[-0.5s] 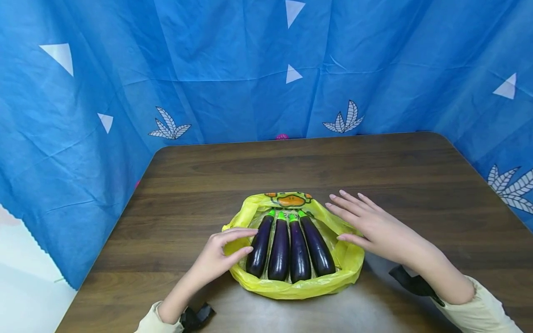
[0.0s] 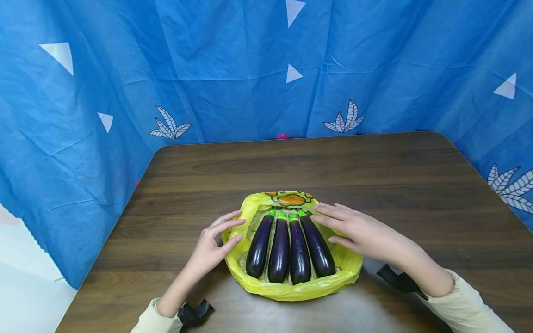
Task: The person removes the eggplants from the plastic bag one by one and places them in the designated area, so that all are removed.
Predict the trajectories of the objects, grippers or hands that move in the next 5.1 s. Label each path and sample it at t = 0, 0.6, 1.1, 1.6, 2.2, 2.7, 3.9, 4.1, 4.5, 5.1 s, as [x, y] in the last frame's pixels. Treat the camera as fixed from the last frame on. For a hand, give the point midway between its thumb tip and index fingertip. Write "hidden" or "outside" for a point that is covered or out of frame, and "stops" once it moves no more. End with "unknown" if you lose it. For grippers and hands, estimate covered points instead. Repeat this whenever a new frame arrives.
purple eggplant: [317, 246] [317, 246] [317, 246] [315, 247] [315, 245] [315, 239] [330, 204] [332, 199] [336, 192] [339, 189]
right hand: [322, 232] [311, 239] [310, 229] [304, 234] [304, 231] [305, 227] [324, 193] [327, 189] [331, 182] [334, 178]

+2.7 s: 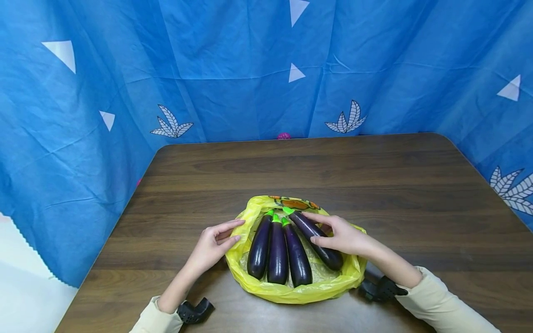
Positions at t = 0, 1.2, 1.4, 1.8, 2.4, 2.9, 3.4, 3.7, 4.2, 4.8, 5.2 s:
purple eggplant: [316, 240] [333, 205] [334, 200] [338, 193] [341, 190] [340, 193] [339, 197] stops
right hand: [307, 228] [326, 194] [329, 189] [333, 183] [336, 179] [335, 184] [335, 187] [335, 189] [336, 188] [336, 188] [338, 184]

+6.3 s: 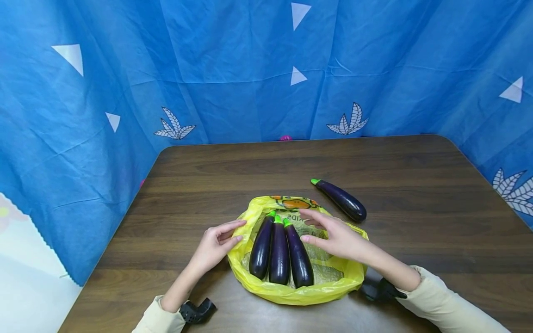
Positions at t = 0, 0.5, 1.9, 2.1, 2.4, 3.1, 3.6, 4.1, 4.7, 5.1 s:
purple eggplant: [298, 254] [298, 254] [299, 252] [299, 251] [299, 251] [301, 247] [303, 243] [306, 238] [311, 230] [316, 225]
right hand: [300, 225] [292, 239] [290, 238] [290, 236] [290, 237] [290, 234] [293, 230] [297, 225] [303, 218] [308, 213]

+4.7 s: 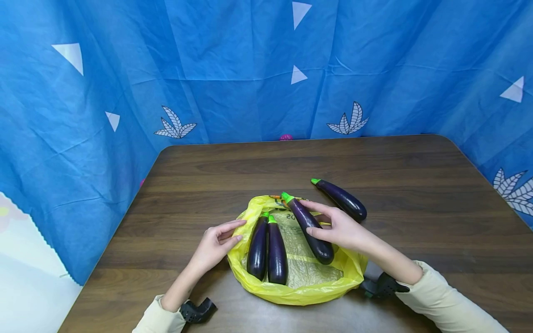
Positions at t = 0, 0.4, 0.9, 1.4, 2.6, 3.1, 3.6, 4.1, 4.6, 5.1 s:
purple eggplant: [311, 229] [317, 225] [324, 220] [333, 211] [355, 188] [358, 181] [356, 184] [353, 187] stops
right hand: [303, 217] [308, 213] [316, 206] [327, 200] [351, 177] [353, 171] [351, 174] [347, 178] stops

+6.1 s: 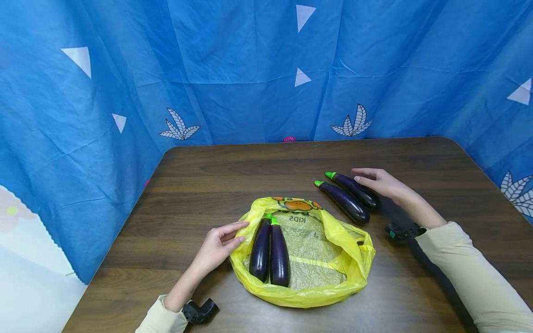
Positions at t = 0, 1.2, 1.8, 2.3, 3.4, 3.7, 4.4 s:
right hand: [355, 175] [300, 199] [276, 220] [272, 231] stops

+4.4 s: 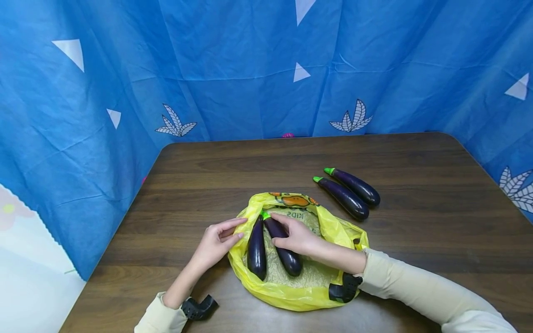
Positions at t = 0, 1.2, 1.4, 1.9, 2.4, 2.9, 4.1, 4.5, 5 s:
purple eggplant: [284, 245] [289, 237] [290, 234] [296, 226] [307, 217] [319, 210] [362, 195] [372, 188] [379, 179]
right hand: [270, 229] [276, 219] [278, 216] [284, 208] [296, 198] [310, 191] [354, 176] [362, 171] [368, 163]

